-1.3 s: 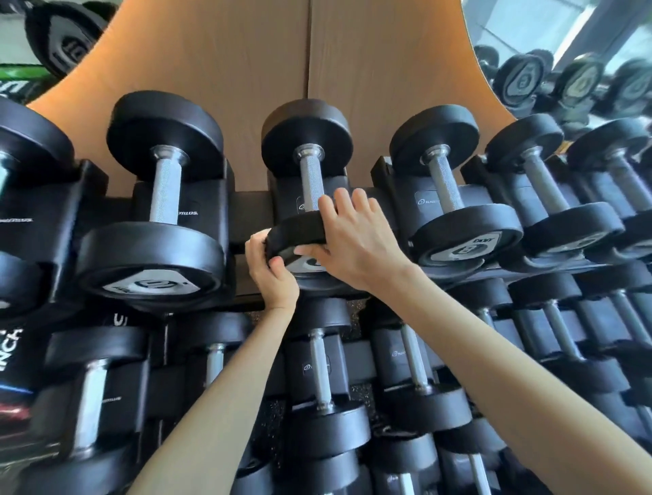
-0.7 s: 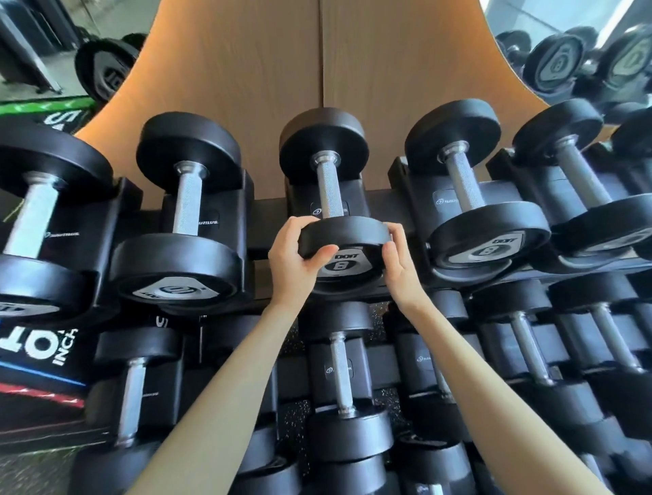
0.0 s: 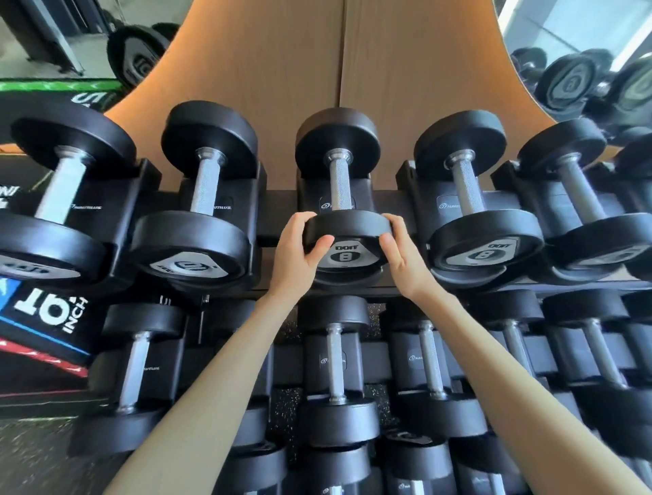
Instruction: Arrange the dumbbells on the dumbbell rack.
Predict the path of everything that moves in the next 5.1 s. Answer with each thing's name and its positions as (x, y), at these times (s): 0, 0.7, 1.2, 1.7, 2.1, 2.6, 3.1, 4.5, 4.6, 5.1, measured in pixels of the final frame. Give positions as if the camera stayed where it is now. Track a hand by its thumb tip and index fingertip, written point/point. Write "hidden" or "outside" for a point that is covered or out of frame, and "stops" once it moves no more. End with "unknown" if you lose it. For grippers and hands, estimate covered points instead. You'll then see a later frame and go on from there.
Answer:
left hand: (329, 234)/(319, 220) (188, 352)/(191, 301) (45, 385)/(58, 328) (112, 264)/(110, 227) (141, 252)/(145, 221) (137, 245)/(160, 219) (145, 242)/(155, 214) (150, 239)/(165, 219) (140, 239)/(166, 218) (146, 236)/(169, 219)
right hand: (379, 231)/(373, 221) (290, 346)/(312, 297) (153, 408)/(182, 348) (167, 281)/(195, 234) (141, 244)/(166, 215) (157, 240)/(186, 215) (178, 233)/(216, 218) (191, 231)/(213, 208) stops

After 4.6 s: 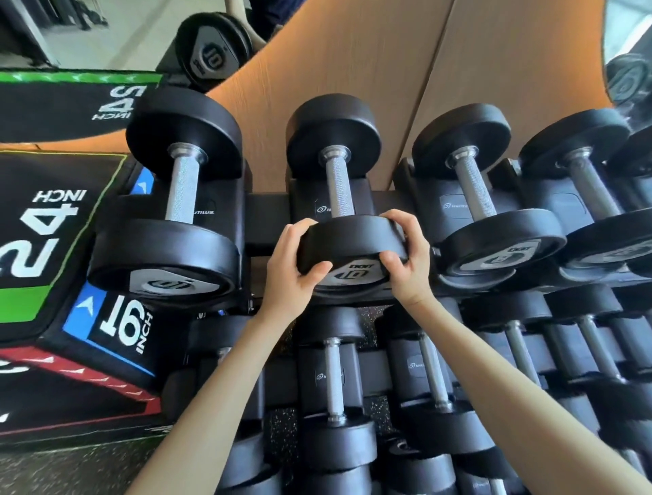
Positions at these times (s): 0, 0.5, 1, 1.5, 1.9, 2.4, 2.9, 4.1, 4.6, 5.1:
left hand: (332, 247)/(318, 223) (333, 243)/(321, 224) (287, 328)/(278, 282) (93, 312)/(90, 265) (108, 274)/(111, 233) (145, 269)/(134, 234) (151, 266)/(143, 222) (157, 250)/(161, 210) (114, 257)/(130, 239) (150, 250)/(149, 225)
right hand: (385, 235)/(383, 212) (376, 235)/(376, 212) (366, 265)/(386, 221) (219, 306)/(241, 256) (105, 269)/(140, 215) (112, 264)/(143, 219) (152, 248)/(179, 222) (182, 241)/(217, 231) (104, 274)/(126, 210) (145, 239)/(185, 209)

